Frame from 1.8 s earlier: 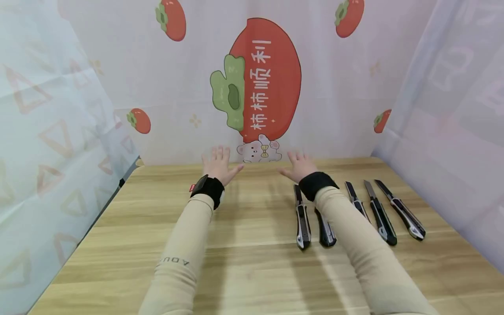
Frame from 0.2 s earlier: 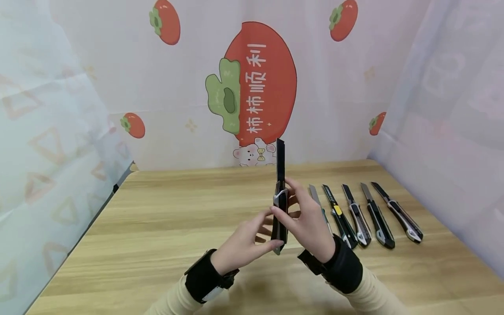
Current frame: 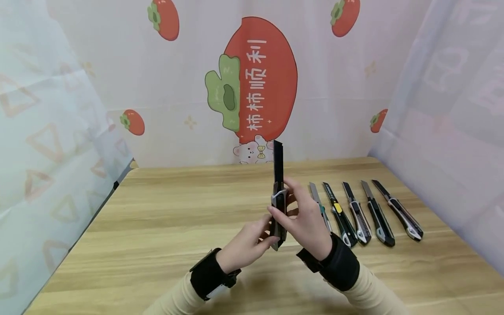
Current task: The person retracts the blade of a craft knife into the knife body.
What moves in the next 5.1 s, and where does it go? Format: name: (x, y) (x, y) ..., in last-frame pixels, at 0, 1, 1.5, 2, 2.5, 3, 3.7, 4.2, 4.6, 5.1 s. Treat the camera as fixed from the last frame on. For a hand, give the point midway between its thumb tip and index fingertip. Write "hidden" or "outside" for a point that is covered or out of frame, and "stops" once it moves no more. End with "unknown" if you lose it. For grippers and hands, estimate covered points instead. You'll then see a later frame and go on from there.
black and silver craft knife: (279, 198) (283, 209) (284, 212) (284, 212) (284, 213) (285, 210) (285, 214) (284, 215) (273, 201) (274, 205)
left hand: (278, 229) (280, 248) (280, 247) (282, 248) (281, 250) (280, 245) (280, 246) (280, 245) (272, 230) (274, 233)
right hand: (271, 195) (274, 213) (274, 216) (275, 217) (275, 219) (273, 214) (275, 219) (273, 218) (263, 206) (264, 212)

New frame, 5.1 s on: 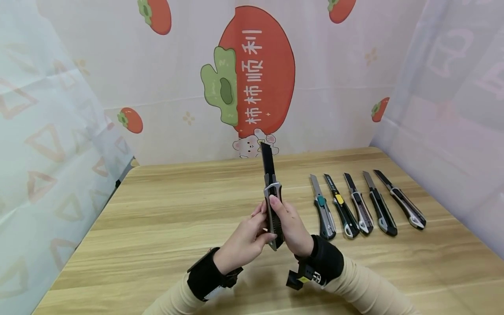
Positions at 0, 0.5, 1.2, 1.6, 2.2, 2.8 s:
black and silver craft knife: (272, 199) (272, 200) (269, 200) (266, 196) (263, 201) (261, 203)
left hand: (274, 227) (274, 228) (270, 221) (264, 219) stops
right hand: (263, 206) (261, 207) (256, 204) (255, 206) (251, 209) (250, 210)

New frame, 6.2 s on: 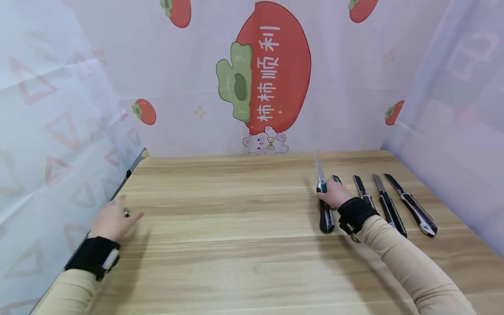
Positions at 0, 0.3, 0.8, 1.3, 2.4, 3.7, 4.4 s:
silver craft knife with teal slider: (324, 195) (298, 187) (281, 187) (282, 186) (284, 192) stops
right hand: (319, 192) (292, 184) (274, 187) (276, 185) (275, 192) (273, 196) (273, 198)

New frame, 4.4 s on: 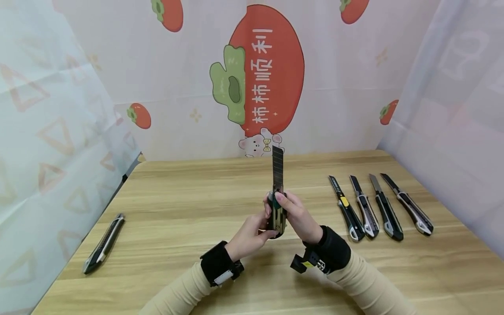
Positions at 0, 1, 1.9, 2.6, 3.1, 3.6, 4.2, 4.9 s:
silver craft knife with teal slider: (277, 196) (274, 202) (275, 199) (273, 203) (272, 204) (271, 207) (275, 203) (271, 206)
left hand: (275, 226) (272, 222) (271, 218) (269, 219) (268, 221) (274, 222) (264, 217) (262, 221)
right hand: (267, 200) (261, 202) (261, 205) (260, 214) (259, 218) (258, 221) (266, 201) (259, 208)

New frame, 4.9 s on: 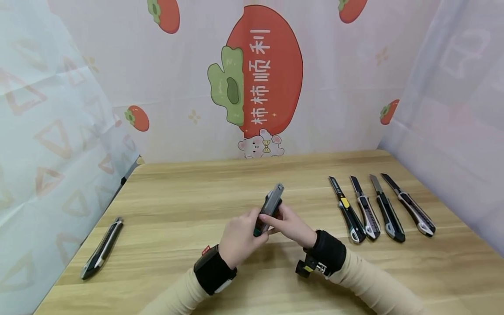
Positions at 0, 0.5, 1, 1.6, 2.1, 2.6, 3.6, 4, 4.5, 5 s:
silver craft knife with teal slider: (269, 209) (187, 207) (141, 230) (139, 233) (139, 234) stops
black craft knife with yellow slider: (347, 209) (347, 209) (347, 209) (343, 210) (343, 210) (338, 198) (281, 185) (281, 184) (281, 189) (282, 191)
left hand: (261, 223) (185, 218) (135, 239) (133, 243) (134, 244) (149, 214) (279, 220) (277, 216) (280, 221) (281, 224)
right hand: (258, 210) (301, 196) (336, 204) (341, 208) (343, 209) (332, 194) (277, 188) (272, 190) (272, 191) (273, 197)

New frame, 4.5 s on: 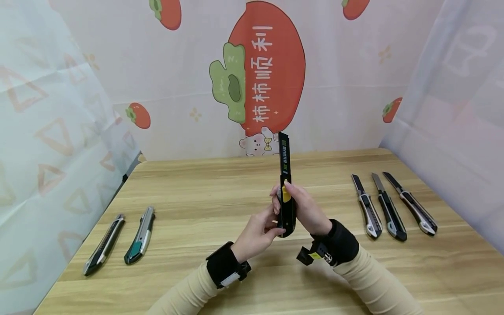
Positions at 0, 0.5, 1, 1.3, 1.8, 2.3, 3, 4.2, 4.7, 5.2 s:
black craft knife with yellow slider: (286, 188) (286, 191) (288, 196) (288, 197) (280, 190) (279, 191) (275, 194) (273, 198) (272, 196) (236, 197)
left hand: (283, 220) (284, 223) (284, 224) (282, 225) (278, 216) (275, 213) (273, 211) (271, 217) (274, 217) (233, 214)
right hand: (275, 190) (276, 196) (276, 199) (274, 202) (268, 196) (269, 195) (265, 198) (262, 207) (260, 212) (278, 203)

